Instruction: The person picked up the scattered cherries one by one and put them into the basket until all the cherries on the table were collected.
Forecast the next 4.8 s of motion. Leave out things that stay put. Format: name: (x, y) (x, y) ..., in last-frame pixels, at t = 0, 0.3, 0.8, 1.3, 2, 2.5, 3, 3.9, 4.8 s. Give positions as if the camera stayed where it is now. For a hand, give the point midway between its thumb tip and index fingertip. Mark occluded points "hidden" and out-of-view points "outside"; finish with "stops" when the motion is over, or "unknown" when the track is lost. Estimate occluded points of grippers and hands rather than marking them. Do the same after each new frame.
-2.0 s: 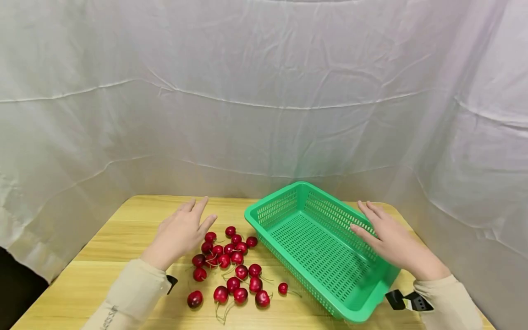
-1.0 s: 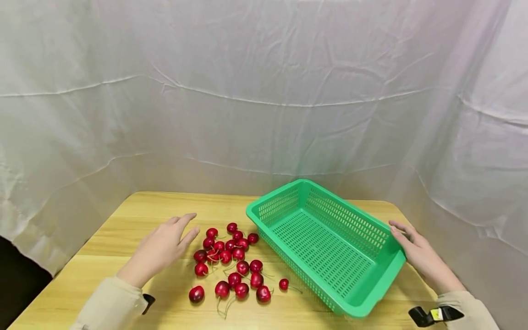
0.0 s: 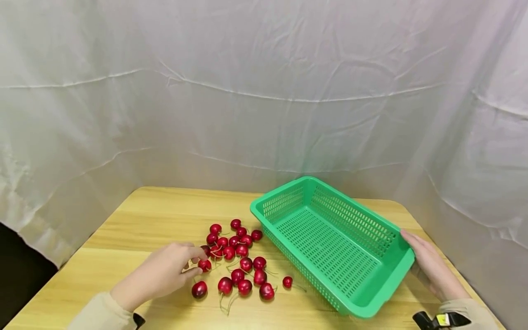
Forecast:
dark red cherry: (200, 290) (200, 290) (199, 289) (202, 285) (203, 273) (225, 242) (269, 212) (299, 226) hidden
left hand: (206, 268) (199, 268) (195, 274) (194, 274) (194, 265) (211, 236) (257, 206) (294, 217) (295, 223)

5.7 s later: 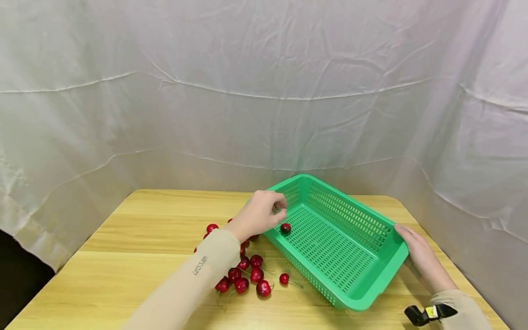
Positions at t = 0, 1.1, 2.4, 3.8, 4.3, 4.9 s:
pair of red cherries: (223, 249) (223, 249) (223, 249) (217, 246) (228, 235) (247, 228)
left hand: (287, 211) (223, 235) (216, 257) (214, 239) (226, 228) (247, 219)
right hand: (396, 226) (395, 226) (396, 225) (395, 228) (398, 236) (397, 238)

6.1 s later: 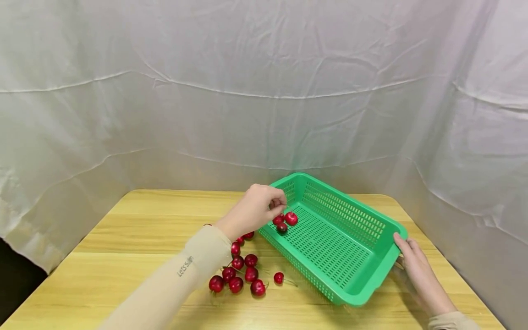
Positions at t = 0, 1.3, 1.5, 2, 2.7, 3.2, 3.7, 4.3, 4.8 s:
pair of red cherries: (285, 219) (305, 244) (305, 243) (306, 246) (308, 237) stops
left hand: (286, 209) (308, 232) (308, 233) (312, 233) (291, 216) (246, 226) (213, 260) (202, 281) (197, 281)

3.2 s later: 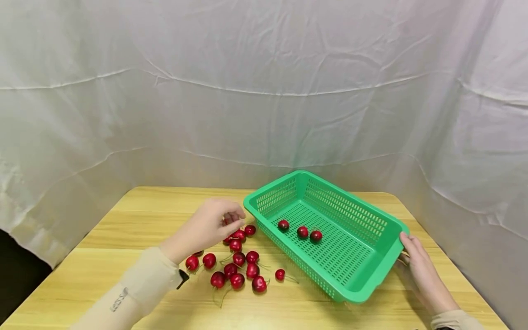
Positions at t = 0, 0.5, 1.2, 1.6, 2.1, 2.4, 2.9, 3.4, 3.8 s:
pair of red cherries: (200, 262) (200, 262) (200, 262) (202, 262) (201, 261) (197, 265) (196, 255) (232, 219) (277, 207)
left hand: (247, 223) (215, 257) (203, 278) (199, 277) (195, 275) (190, 271) (190, 252) (223, 215) (267, 201)

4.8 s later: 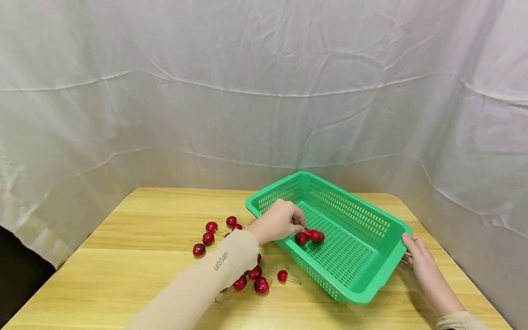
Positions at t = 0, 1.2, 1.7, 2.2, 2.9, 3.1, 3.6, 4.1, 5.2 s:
left hand: (306, 228) (306, 231) (306, 227) (289, 215) (242, 230) (229, 233) (206, 228) (215, 230) (225, 234)

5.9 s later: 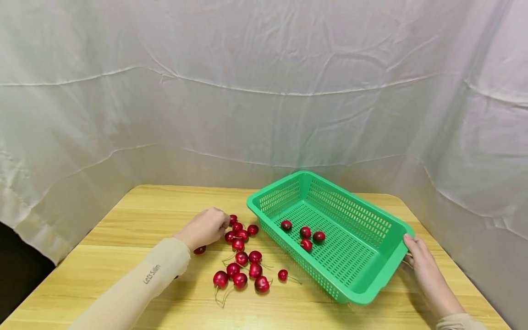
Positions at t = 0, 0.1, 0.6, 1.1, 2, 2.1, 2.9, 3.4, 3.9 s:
red cherry: hidden hidden hidden (225, 209) (253, 207) (266, 202) (310, 237) (325, 252) (329, 259)
left hand: (225, 230) (224, 229) (219, 218) (227, 206) (259, 195) (263, 196) (312, 233) (330, 248) (335, 252)

